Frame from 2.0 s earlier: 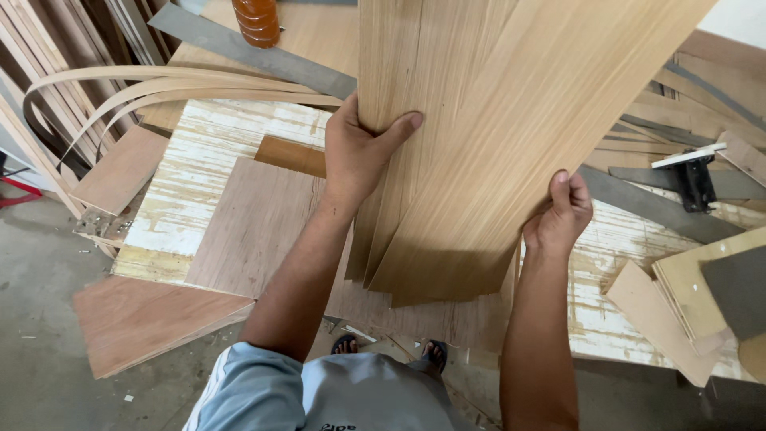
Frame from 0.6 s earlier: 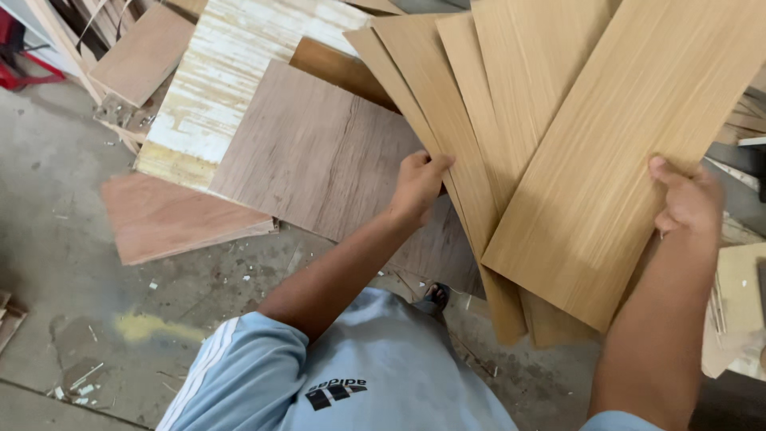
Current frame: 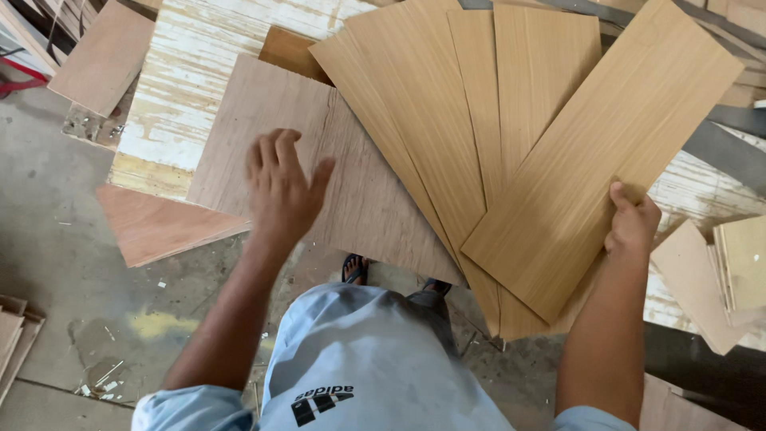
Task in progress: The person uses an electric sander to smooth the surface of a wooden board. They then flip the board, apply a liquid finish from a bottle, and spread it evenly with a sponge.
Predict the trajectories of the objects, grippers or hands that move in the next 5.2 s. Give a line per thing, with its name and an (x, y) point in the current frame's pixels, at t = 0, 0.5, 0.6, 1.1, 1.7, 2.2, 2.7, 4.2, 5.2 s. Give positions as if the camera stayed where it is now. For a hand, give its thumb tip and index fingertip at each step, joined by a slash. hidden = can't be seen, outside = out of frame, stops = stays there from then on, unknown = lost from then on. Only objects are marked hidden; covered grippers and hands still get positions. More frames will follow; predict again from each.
stack of oak-grain laminate sheets: (527, 168) (522, 162) (510, 158) (501, 154) (501, 154) (501, 154) (501, 154) (492, 156) (459, 146)
left hand: (336, 172)/(307, 154) (311, 69)/(295, 59) (310, 67)/(311, 71) (291, 67)/(279, 65) (283, 66)/(264, 84) (288, 73)/(272, 64) (292, 68)/(277, 65) (441, 238)/(433, 236) (424, 233)/(420, 212)
right hand: (615, 186)/(621, 188) (608, 191)/(618, 190) (605, 193)/(619, 191) (718, 224)/(747, 237) (723, 306)/(765, 323) (697, 248)/(722, 249) (519, 143)/(538, 127) (535, 182)/(592, 160) (539, 203)/(564, 182)

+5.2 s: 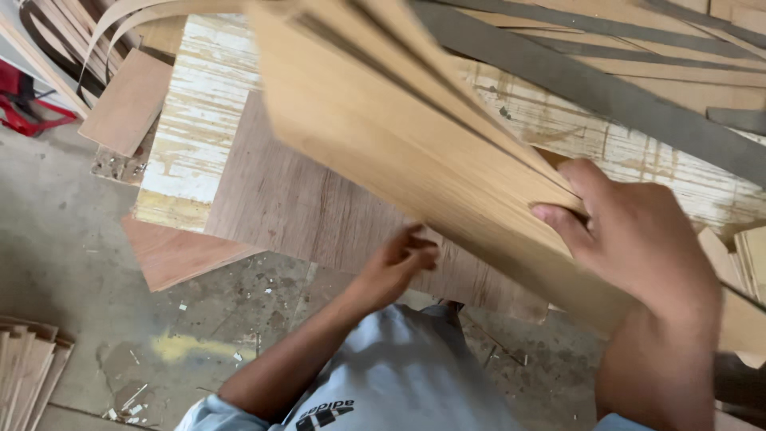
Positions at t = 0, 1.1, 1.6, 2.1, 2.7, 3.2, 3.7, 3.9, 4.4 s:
stack of oak-grain laminate sheets: (461, 168) (420, 224) (403, 215) (403, 197) (452, 172) (444, 203) (444, 203) (444, 203) (395, 188)
single oak-grain laminate sheet: hidden hidden hidden hidden (419, 289) (429, 286) outside outside outside
left hand: (431, 256)/(427, 234) (164, 197)/(205, 197) (174, 222)/(184, 177) (181, 216)/(177, 165) (209, 265)/(206, 274) unknown
right hand: (542, 222)/(565, 201) (503, 260)/(524, 233) (509, 255)/(518, 235) (520, 230)/(519, 203) (528, 176)/(567, 179) (536, 324)/(484, 272) outside outside outside

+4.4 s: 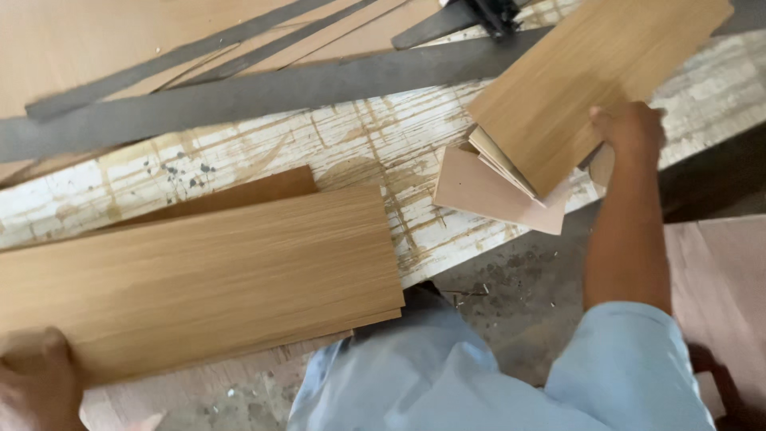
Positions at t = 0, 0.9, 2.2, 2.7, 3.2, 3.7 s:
stack of oak-grain laminate sheets: (180, 287) (158, 277) (222, 181) (344, 68) (319, 129) (319, 129)
single oak-grain laminate sheet: (598, 78) (504, 149) (504, 149) (504, 149) hidden hidden
pinkish plywood board: (203, 383) (203, 383) (203, 383) (185, 306) (194, 303) (210, 293)
left hand: (61, 333)/(26, 342) outside outside outside outside outside
right hand: (592, 116)/(628, 121) (348, 250)/(357, 248) (373, 200)/(381, 193) (411, 96)/(425, 83) (306, 273)/(333, 274) (308, 230)/(342, 245)

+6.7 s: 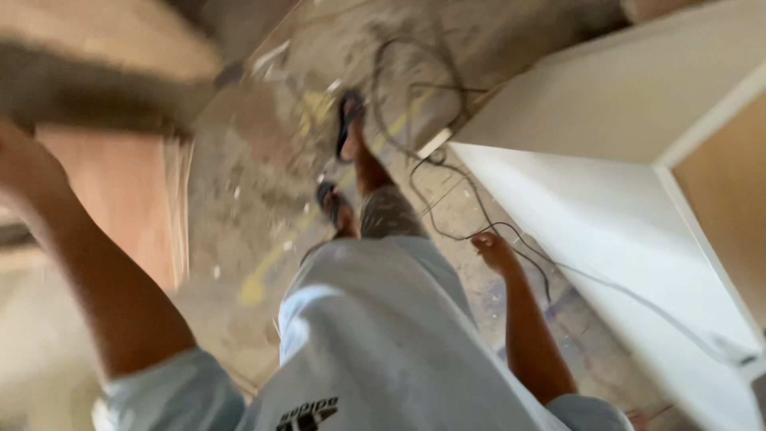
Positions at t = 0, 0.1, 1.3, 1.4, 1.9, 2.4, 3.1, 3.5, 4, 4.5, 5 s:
right hand: (472, 247)/(472, 247) (477, 254)/(476, 256) (492, 188)/(494, 179) (468, 169)/(469, 159) (339, 192)/(347, 188) outside outside outside unknown

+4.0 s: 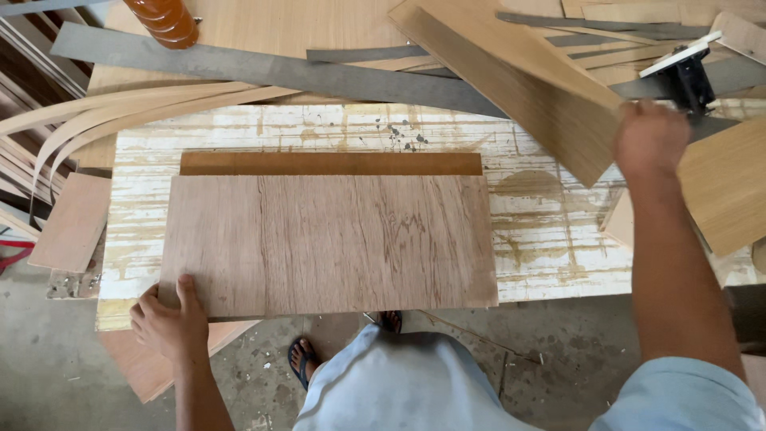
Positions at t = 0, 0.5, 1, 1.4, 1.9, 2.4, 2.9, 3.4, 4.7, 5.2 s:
laminate sheet with dark grey back: (521, 84) (606, 124) (351, 243) (334, 250) stops
plastic bottle of amber liquid: (163, 19) (163, 19) hidden hidden hidden hidden hidden hidden outside (295, 203)
left hand: (187, 283)/(160, 297) (176, 224)/(155, 209) (173, 249)/(126, 233) (184, 286)/(156, 282) (170, 286)/(159, 283) (305, 249)/(292, 220) (310, 256)/(290, 224) (174, 233)/(115, 226) outside (248, 262)/(277, 156)
right hand: (631, 132)/(635, 125) (680, 111)/(683, 111) (469, 193)/(488, 172) (490, 274)/(507, 267) (488, 267)/(502, 262) (316, 254)/(310, 221) (489, 238)/(523, 223) (386, 246)/(406, 218) (392, 249)/(411, 223) (375, 186)/(412, 49)

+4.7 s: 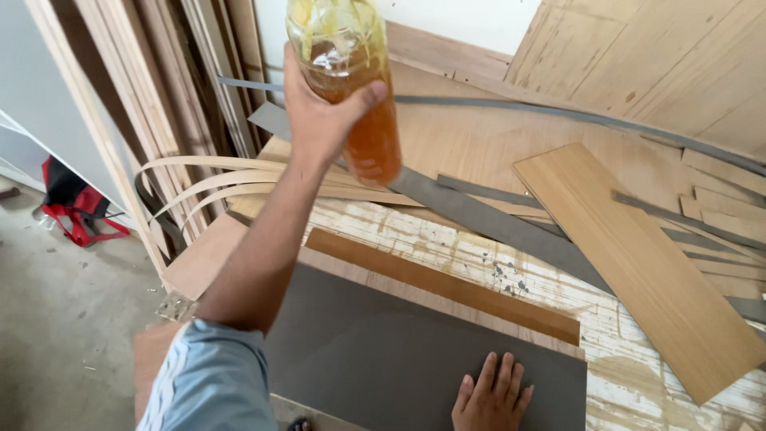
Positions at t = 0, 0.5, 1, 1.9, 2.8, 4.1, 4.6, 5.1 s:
plastic bottle of amber liquid: (351, 84) (433, 351) (423, 350) (508, 273) (275, 279) hidden hidden (439, 152)
grey glue-stained spreader card: hidden (568, 276) outside outside outside outside outside outside
left hand: (382, 101)/(327, 46) (453, 429)/(470, 313) outside/(452, 319) (536, 334)/(563, 335) (326, 306)/(352, 293) unknown
right hand: (468, 383)/(495, 363) (592, 405)/(685, 323) outside outside outside outside unknown

